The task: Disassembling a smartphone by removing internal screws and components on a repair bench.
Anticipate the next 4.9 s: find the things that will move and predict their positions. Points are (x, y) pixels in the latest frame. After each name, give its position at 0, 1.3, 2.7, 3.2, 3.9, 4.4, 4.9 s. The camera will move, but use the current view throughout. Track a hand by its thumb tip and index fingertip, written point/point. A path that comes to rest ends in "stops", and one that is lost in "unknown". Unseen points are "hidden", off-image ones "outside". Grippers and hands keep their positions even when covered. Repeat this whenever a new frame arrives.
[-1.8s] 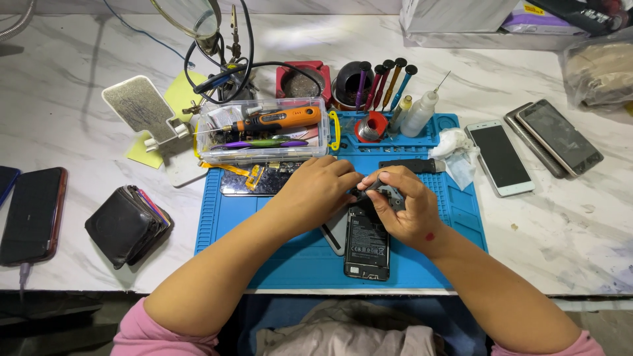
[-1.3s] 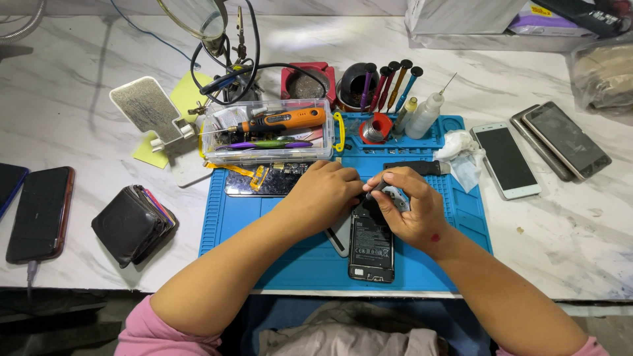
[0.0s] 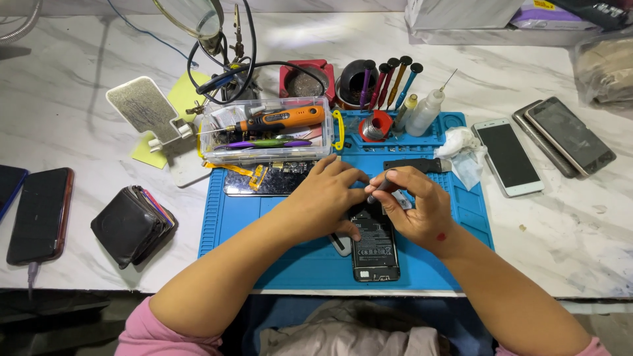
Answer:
grey precision screwdriver: (381, 188) (392, 172) (375, 177) (373, 182) (369, 180) (368, 178) (364, 179)
left hand: (359, 243)/(366, 197) (341, 188)/(349, 182) (358, 212)/(353, 187) (355, 210)/(357, 184) (348, 204)/(356, 184) (361, 184)/(367, 182) (363, 190)/(355, 181)
right hand: (375, 191)/(387, 172) (394, 169)/(416, 155) (368, 181)/(384, 167) (365, 185)/(379, 169) (360, 185)/(366, 168) (371, 182)/(367, 160) (368, 189)/(362, 167)

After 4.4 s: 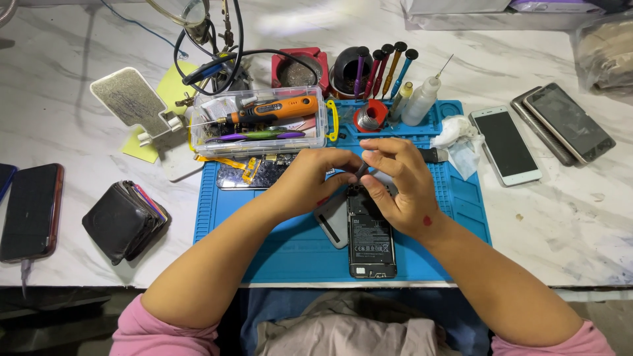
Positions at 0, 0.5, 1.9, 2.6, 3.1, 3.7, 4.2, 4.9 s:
grey precision screwdriver: (362, 170) (358, 171) (361, 173) (361, 173) (362, 174) (363, 168) (365, 163) (373, 158)
left hand: (356, 176)/(362, 174) (358, 182)/(349, 173) (360, 182)/(361, 173) (361, 182)/(357, 172) (360, 186)/(357, 162) (341, 191)/(353, 169) stops
right hand: (365, 174)/(361, 151) (362, 181)/(356, 158) (363, 179)/(357, 157) (364, 178)/(359, 156) (358, 181)/(365, 160) (360, 175)/(371, 149) (361, 172)/(375, 145) (365, 170)/(390, 134)

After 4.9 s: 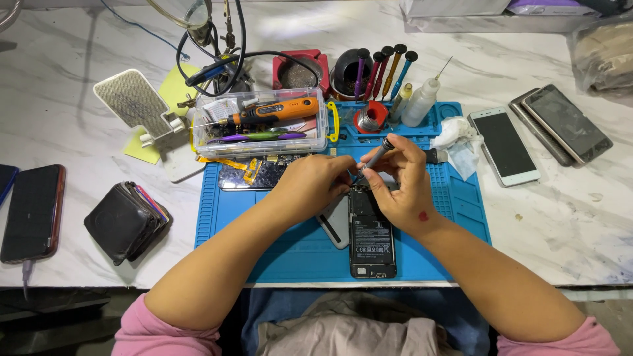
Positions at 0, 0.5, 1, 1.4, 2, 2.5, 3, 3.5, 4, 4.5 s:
grey precision screwdriver: (374, 158) (390, 156) (429, 142) (425, 141) (420, 142) (413, 142) (371, 184) (364, 184) (361, 189) (358, 195)
opened black smartphone with exposed battery: (372, 230) (372, 230) (376, 229) (374, 225) (380, 203) (378, 193) stops
left hand: (344, 189)/(353, 174) (335, 181)/(344, 171) (376, 246)/(374, 228) (376, 273)/(381, 277) (376, 246)/(378, 255) (369, 227)/(383, 233) (364, 169)/(366, 157) (374, 188)/(376, 171) (373, 193)/(376, 176) (375, 214)/(369, 191)
right hand: (366, 170)/(390, 134) (380, 166)/(417, 131) (410, 151)/(459, 124) (410, 153)/(449, 128) (406, 153)/(443, 126) (399, 153)/(435, 123) (367, 195)/(378, 168) (362, 200)/(371, 181) (360, 201)/(364, 183) (355, 209)/(359, 194)

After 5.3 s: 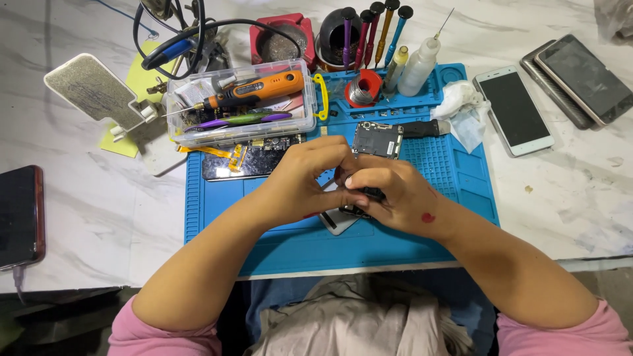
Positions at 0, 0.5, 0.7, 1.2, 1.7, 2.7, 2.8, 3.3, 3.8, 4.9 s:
left hand: (368, 199)/(352, 182) (357, 184)/(364, 175) (354, 186)/(366, 172) (360, 199)/(350, 180) (355, 184)/(360, 184) (350, 195)/(365, 176) (353, 199)/(360, 180) (354, 196)/(357, 182) (347, 203)/(348, 182) (330, 195)/(331, 189)
right hand: (345, 192)/(342, 181) (351, 192)/(346, 173) (350, 192)/(346, 175) (344, 192)/(339, 174) (351, 190)/(349, 165) (357, 196)/(352, 172) (357, 195)/(350, 172) (355, 194)/(351, 172) (344, 184)/(355, 162) (343, 189)/(344, 154)

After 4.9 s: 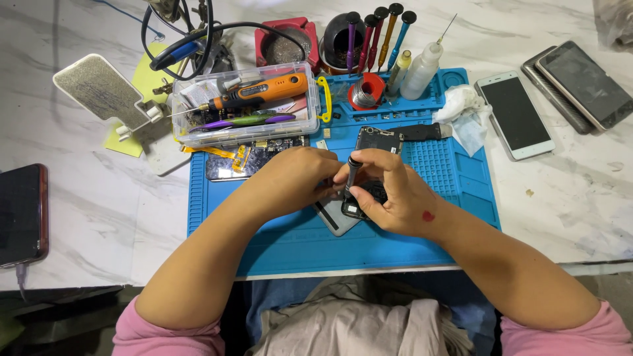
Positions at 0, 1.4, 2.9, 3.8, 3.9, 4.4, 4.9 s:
grey precision screwdriver: (351, 176) (352, 181) (351, 178) (371, 160) (370, 160) (363, 169) (346, 193)
left hand: (334, 196)/(335, 190) (336, 205)/(333, 197) (335, 205)/(338, 195) (329, 184)/(331, 180) (324, 175)/(330, 173) (322, 172)/(330, 170) (337, 198)/(338, 192)
right hand: (347, 190)/(349, 155) (348, 192)/(353, 163) (348, 192)/(349, 161) (364, 171)/(384, 138) (364, 171)/(381, 138) (357, 182)/(367, 151) (342, 204)/(343, 180)

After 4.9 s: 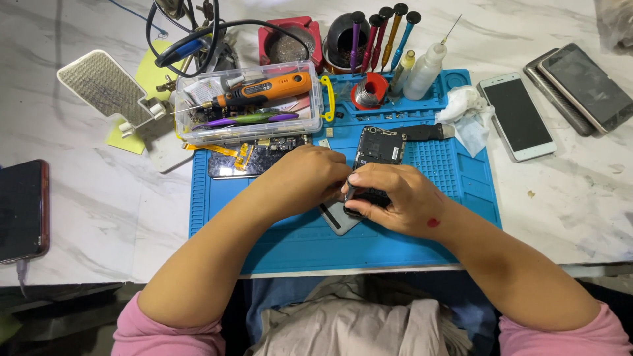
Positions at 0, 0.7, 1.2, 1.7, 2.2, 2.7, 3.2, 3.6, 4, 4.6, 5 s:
right hand: (346, 202)/(347, 178) (348, 205)/(348, 183) (346, 209)/(344, 186) (346, 213)/(338, 191) (345, 212)/(335, 194) (347, 210)/(338, 194) (349, 211)/(340, 195) (347, 213)/(341, 191) (351, 207)/(344, 184) (350, 211)/(340, 191) (346, 215)/(340, 193)

